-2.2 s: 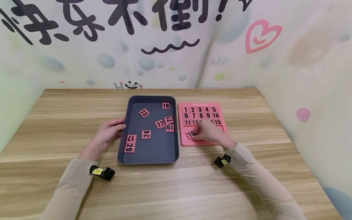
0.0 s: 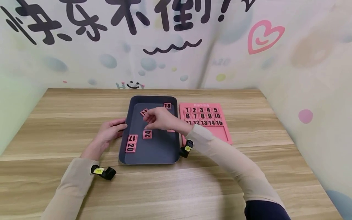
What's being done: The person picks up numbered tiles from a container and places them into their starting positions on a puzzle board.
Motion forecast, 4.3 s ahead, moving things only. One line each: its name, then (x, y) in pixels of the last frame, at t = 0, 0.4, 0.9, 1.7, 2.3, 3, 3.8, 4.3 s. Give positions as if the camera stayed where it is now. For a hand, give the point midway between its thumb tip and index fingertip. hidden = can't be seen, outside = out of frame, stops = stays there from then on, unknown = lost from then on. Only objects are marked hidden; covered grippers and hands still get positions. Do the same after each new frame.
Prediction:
pink number tile 17: (133, 139) (133, 139) (132, 139) (135, 132) (157, 124) (192, 127) (202, 132) (203, 133)
right hand: (145, 125) (134, 134) (133, 139) (136, 133) (158, 125) (193, 129) (201, 135) (201, 135)

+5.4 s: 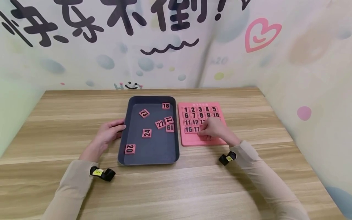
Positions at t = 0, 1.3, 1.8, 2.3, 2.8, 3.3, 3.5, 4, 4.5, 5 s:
pink number tile 18: (166, 106) hidden (163, 107) (159, 109) (158, 109) (157, 110) (156, 109) (163, 105) (188, 116) (204, 129)
right hand: (199, 133) (158, 105) (160, 104) (156, 102) (157, 108) (156, 111) (155, 110) (162, 106) (186, 117) (203, 130)

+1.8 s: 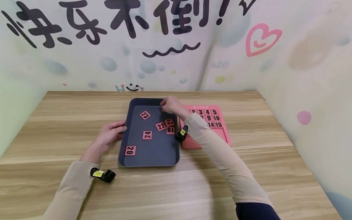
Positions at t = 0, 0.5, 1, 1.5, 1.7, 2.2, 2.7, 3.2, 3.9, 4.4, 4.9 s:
pink number tile 18: (164, 109) (160, 110) (159, 111) (158, 111) (157, 111) (164, 107) (189, 118) (205, 131) stops
right hand: (160, 106) (157, 104) (158, 110) (157, 113) (156, 112) (162, 108) (187, 119) (203, 133) (206, 133) (203, 130) (176, 125)

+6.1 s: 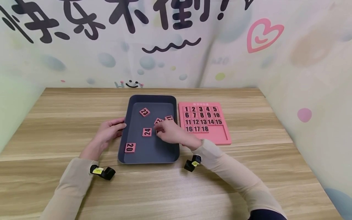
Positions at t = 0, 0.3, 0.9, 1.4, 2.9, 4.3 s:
pink number tile 19: (158, 131) (155, 132) (155, 133) (156, 133) (193, 127) (217, 131)
right hand: (155, 131) (152, 131) (154, 133) (156, 134) (193, 128) (214, 133)

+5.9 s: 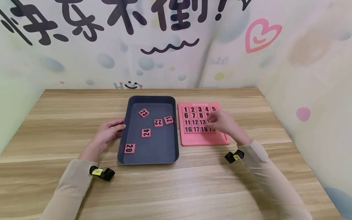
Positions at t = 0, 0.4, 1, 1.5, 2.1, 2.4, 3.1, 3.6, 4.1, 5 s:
pink number tile 20: (129, 148) (129, 148) (129, 148) (129, 148) (129, 148) (129, 148) (131, 149) (142, 142) (173, 133) (207, 130)
right hand: (205, 125) (179, 117) (154, 125) (139, 138) (131, 147) (130, 149) (132, 148) (144, 142) (174, 133) (207, 131)

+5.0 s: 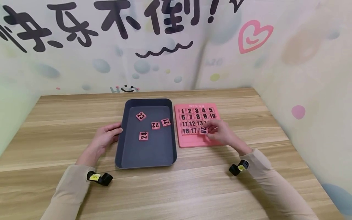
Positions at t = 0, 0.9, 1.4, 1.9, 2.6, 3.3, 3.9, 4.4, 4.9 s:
pink number tile 20: (203, 131) (211, 129) (212, 128) (217, 129) stops
right hand: (205, 132) (212, 129) (210, 129) (218, 130) (217, 131) (205, 123) (171, 121) (160, 122) (158, 119)

